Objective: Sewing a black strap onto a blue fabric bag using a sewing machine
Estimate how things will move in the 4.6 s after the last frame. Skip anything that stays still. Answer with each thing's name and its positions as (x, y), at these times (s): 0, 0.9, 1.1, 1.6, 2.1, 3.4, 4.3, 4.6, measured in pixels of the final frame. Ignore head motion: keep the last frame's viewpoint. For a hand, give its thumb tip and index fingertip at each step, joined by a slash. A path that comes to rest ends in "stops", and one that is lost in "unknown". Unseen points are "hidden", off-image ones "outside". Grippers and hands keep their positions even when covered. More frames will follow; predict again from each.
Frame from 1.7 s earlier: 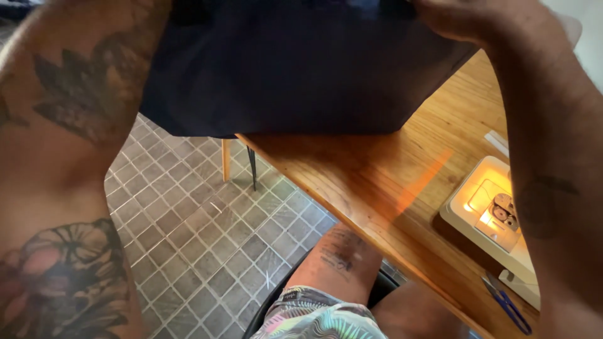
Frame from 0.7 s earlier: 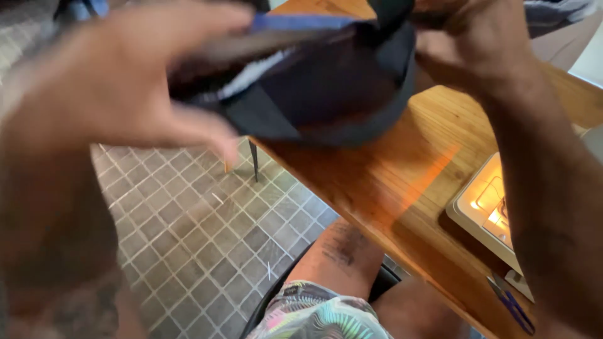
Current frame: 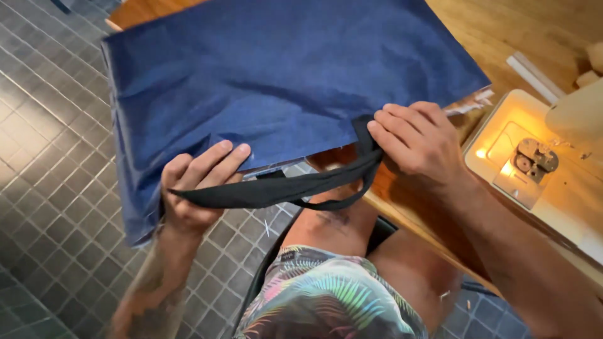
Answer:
blue fabric bag: (278, 85) (293, 75) (292, 74) (293, 72) (292, 71) (288, 71) (254, 72) (258, 67)
black strap: (297, 188) (345, 176) (344, 176) (336, 196) (341, 207) (352, 199) (293, 185) (289, 190)
left hand: (241, 169)/(237, 175) (254, 172)/(263, 168) (255, 165)/(261, 166) (251, 166)/(253, 175) (243, 175)/(252, 177) (167, 200)/(173, 201) (97, 168)/(100, 174) (103, 158)/(104, 173)
right hand: (384, 141)/(369, 129) (384, 148)/(365, 138) (383, 150)/(364, 138) (381, 151)/(364, 140) (383, 149)/(366, 139) (386, 155)/(371, 141) (403, 152)/(401, 146) (416, 125)/(423, 148)

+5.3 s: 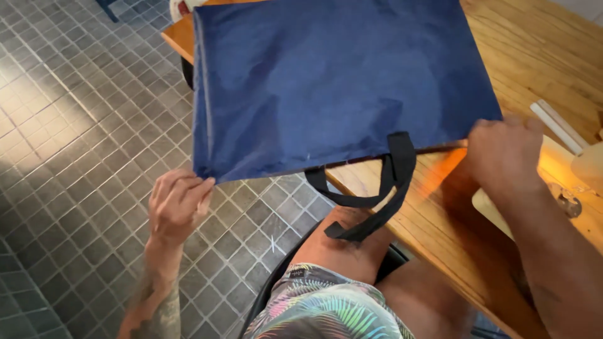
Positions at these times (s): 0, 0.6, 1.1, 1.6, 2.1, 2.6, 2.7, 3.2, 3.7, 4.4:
blue fabric bag: (339, 80) (333, 90) (331, 95) (331, 95) (338, 88) (348, 50) stops
black strap: (394, 202) (414, 207) (417, 238) (418, 232) (428, 138) stops
left hand: (211, 181)/(212, 181) (224, 198)/(222, 202) (363, 279)/(369, 224) (408, 289)/(417, 284) (380, 215)/(383, 160) (427, 132)/(428, 121) (492, 160)/(499, 142) (532, 167)/(517, 163) (541, 172)/(528, 168) (515, 164)/(537, 183)
right hand: (489, 149)/(485, 144) (428, 186)/(441, 156) (420, 216)/(436, 175) (430, 218)/(409, 206) (459, 261)/(457, 241) (503, 302)/(500, 285) (503, 300)/(500, 283) (518, 257)/(557, 240) (514, 245)/(545, 231) (501, 239)/(545, 226)

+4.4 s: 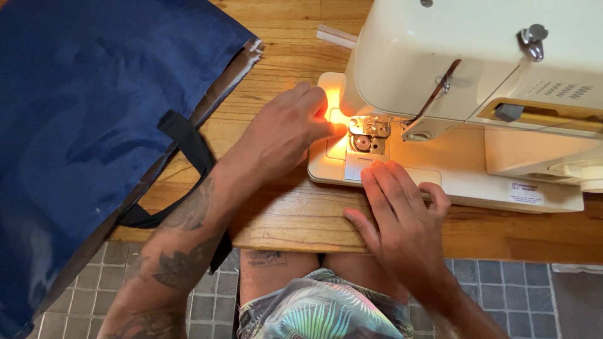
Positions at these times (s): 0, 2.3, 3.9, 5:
white thread spool: hidden hidden (387, 266) (309, 213)
metal bobbin cover plate: (362, 169) (367, 150) stops
left hand: (313, 130)/(341, 135) (500, 266)/(521, 237) (370, 298)/(370, 251) (304, 223)/(298, 207)

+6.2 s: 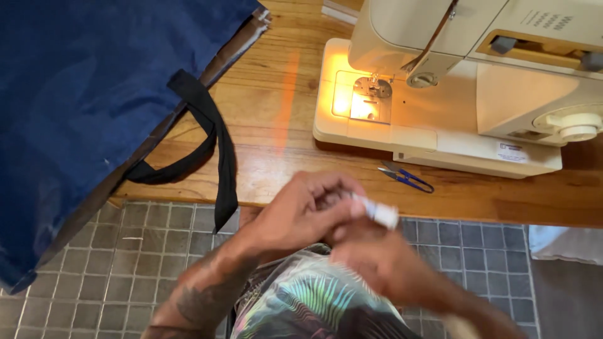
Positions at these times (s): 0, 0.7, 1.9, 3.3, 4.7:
white thread spool: (375, 211) (367, 201) (369, 260) (367, 203) (301, 122)
left hand: (360, 211)/(364, 209) (365, 206)/(359, 203) (364, 249)/(366, 241) (362, 212)/(361, 205) (306, 122)/(305, 122)
right hand: (338, 255)/(343, 265) (373, 238)/(362, 247) (383, 224)/(373, 232) (364, 243)/(359, 254) (392, 219)/(383, 224)

